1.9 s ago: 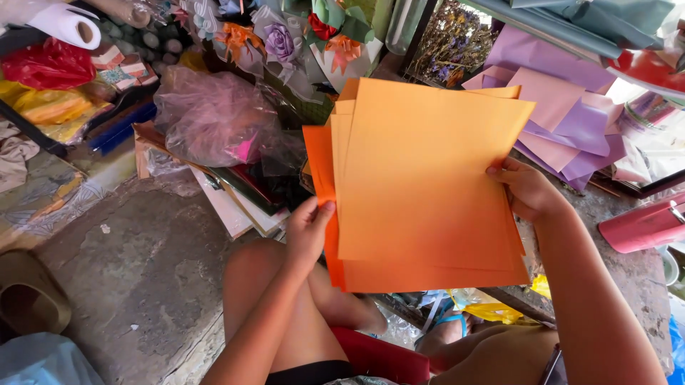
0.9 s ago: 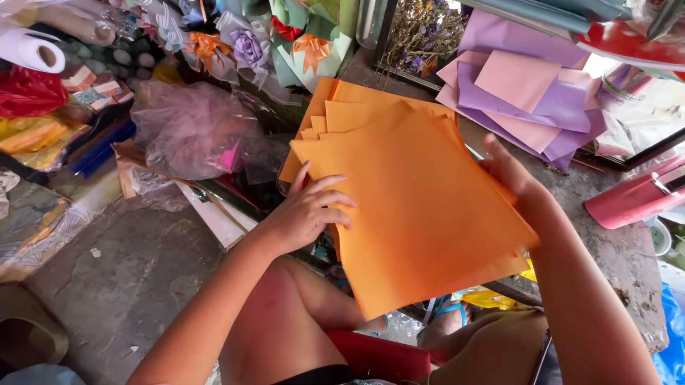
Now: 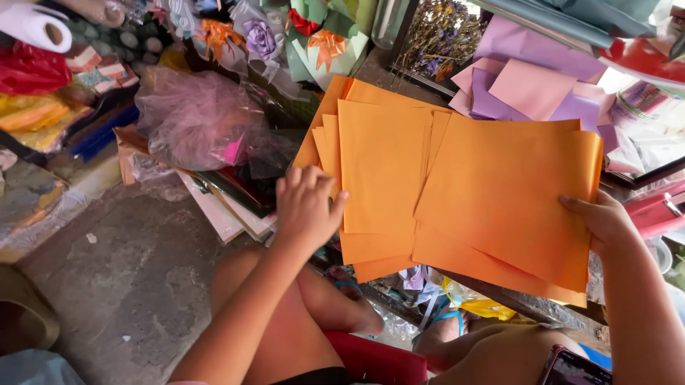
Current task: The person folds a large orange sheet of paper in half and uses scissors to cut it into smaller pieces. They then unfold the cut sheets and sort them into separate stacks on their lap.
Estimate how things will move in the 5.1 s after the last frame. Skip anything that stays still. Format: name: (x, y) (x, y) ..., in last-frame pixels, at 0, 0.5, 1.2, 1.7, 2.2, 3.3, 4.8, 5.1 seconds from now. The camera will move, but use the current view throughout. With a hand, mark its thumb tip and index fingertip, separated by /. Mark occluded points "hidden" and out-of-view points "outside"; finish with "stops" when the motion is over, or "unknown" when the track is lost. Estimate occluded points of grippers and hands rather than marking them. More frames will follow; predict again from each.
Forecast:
fanned bunch of orange paper sheets: hidden hidden hidden hidden hidden (332, 127) (227, 216) (222, 221)
stack of cut orange paper sheets: (498, 203) (498, 199) (528, 175) stops
bunch of folded orange paper sheets: (380, 166) (380, 166) (388, 146) (322, 129) (384, 120) (475, 168) stops
left hand: (346, 192)/(331, 185) (341, 164)/(321, 151) (351, 174)/(342, 168) (257, 167)/(256, 153) (277, 196)/(268, 183) (300, 154)/(297, 161) (155, 250)/(149, 245) (148, 269)/(137, 252)
right hand: (562, 197)/(567, 186) (554, 195)/(551, 196) (379, 238)/(376, 207) (378, 234)/(373, 198) (476, 174)/(438, 150) (493, 196)/(509, 165) (414, 254)/(417, 215) (424, 331)/(423, 282)

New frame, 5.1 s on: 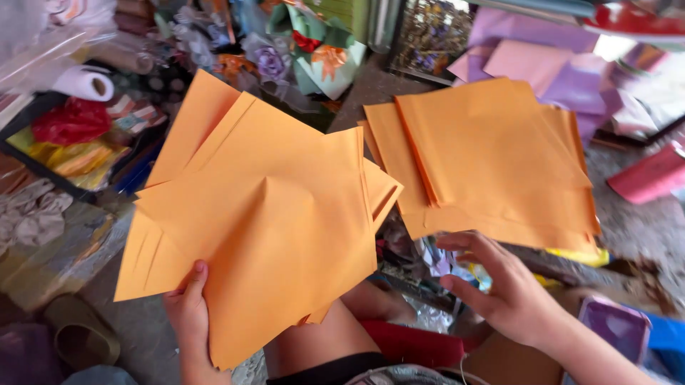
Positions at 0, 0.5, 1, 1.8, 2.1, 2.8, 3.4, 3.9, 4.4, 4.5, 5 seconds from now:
fanned bunch of orange paper sheets: (257, 219) (311, 262) (411, 219) (407, 232) (403, 223) (304, 260) (316, 279) (323, 285) (337, 281) (335, 278) (336, 259)
folded orange paper sheet: hidden hidden hidden (444, 150) (472, 131) (508, 202) stops
left hand: (201, 263)/(190, 251) (230, 301)/(232, 293) (357, 262)/(342, 248) (363, 264)/(350, 251) (362, 261)/(352, 252) (242, 293)/(230, 280) (261, 328)/(249, 306) (185, 302)/(230, 282) (256, 277)/(264, 261) (261, 273)/(263, 258) (254, 264)/(254, 248)
right hand: (444, 282)/(439, 242) (458, 287)/(452, 253) (490, 142)/(491, 138) (458, 159)/(467, 158) (534, 99)/(537, 99) (541, 292)/(540, 269) (441, 313)/(440, 287) (425, 319)/(425, 323) (443, 317)/(444, 313) (447, 320)/(447, 317) (453, 302)/(456, 302)

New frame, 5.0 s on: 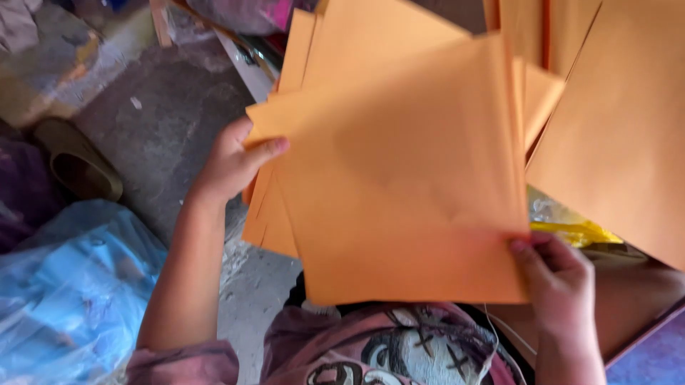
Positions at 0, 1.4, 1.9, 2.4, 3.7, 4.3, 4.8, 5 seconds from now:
fanned bunch of orange paper sheets: (391, 160) (392, 161) (375, 154) (380, 160) (368, 110) outside outside (375, 46)
left hand: (286, 141)/(286, 119) (279, 112)/(295, 118) (307, 153)/(294, 151) (300, 160)/(289, 167) (259, 160)/(234, 114) outside outside (331, 107)/(317, 86)

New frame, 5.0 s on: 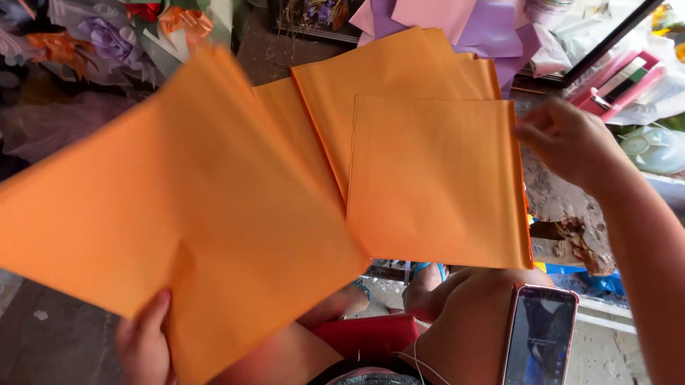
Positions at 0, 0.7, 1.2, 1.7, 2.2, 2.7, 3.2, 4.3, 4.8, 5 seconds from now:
fanned bunch of orange paper sheets: (187, 219) (152, 212) (146, 199) (131, 210) (134, 212) (137, 212) (144, 216) stops
bunch of folded orange paper sheets: (380, 75) (380, 75) (380, 75) (380, 75) (347, 101) (445, 52) (389, 195) (404, 194) stops
folded orange paper sheet: (439, 182) (440, 180) (471, 143) (457, 94) stops
left hand: (162, 292)/(150, 275) (141, 295)/(136, 286) (138, 283)/(129, 272) (144, 293)/(137, 286) (144, 296)/(132, 286) (147, 300)/(128, 291) (137, 300)/(123, 295) (138, 292)/(135, 279) (139, 293)/(133, 276) (139, 293)/(129, 276)
right hand: (509, 130)/(521, 131) (520, 150)/(521, 146) (555, 103)/(551, 97) (387, 133)/(397, 124) (334, 146)/(335, 149) (555, 47)/(545, 20) (484, 216)/(478, 219) (478, 218)/(487, 236) stops

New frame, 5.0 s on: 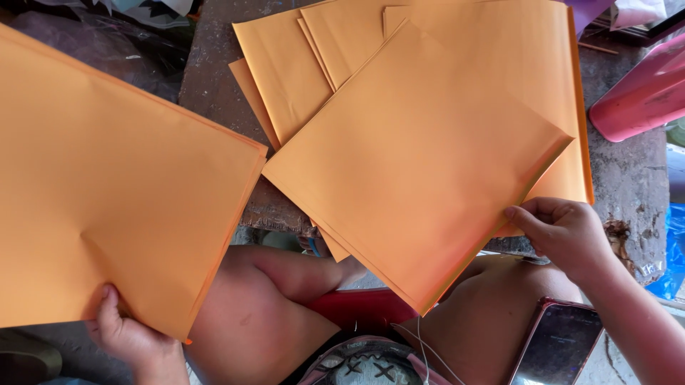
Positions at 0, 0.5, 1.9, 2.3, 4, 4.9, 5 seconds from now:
fanned bunch of orange paper sheets: (107, 192) (110, 193) hidden (122, 186) hidden (202, 186) (210, 186)
bunch of folded orange paper sheets: (417, 169) (428, 171) (491, 139) (527, 118) outside (642, 216) (650, 220)
right hand: (509, 210)/(515, 232) (538, 201)/(541, 217) (421, 199)/(423, 197) (439, 131)/(442, 117) outside (618, 232)/(594, 234) (613, 237)/(598, 229)

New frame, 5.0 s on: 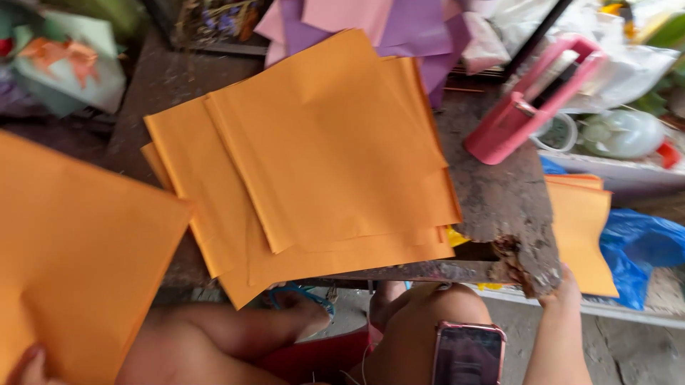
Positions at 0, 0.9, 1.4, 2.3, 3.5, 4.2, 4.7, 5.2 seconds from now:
fanned bunch of orange paper sheets: (75, 262) (49, 264) (1, 278) outside outside (1, 326) outside outside
stack of cut orange paper sheets: (305, 171) (305, 171) (305, 171) (305, 171) (257, 196) (304, 203) (283, 193) (282, 189)
bunch of folded orange paper sheets: (580, 233) (468, 197) (371, 165) (149, 262) stops
left hand: (138, 311)/(120, 332) (42, 364)/(21, 360) (44, 364)/(36, 368) (30, 378)/(22, 378) outside outside outside outside

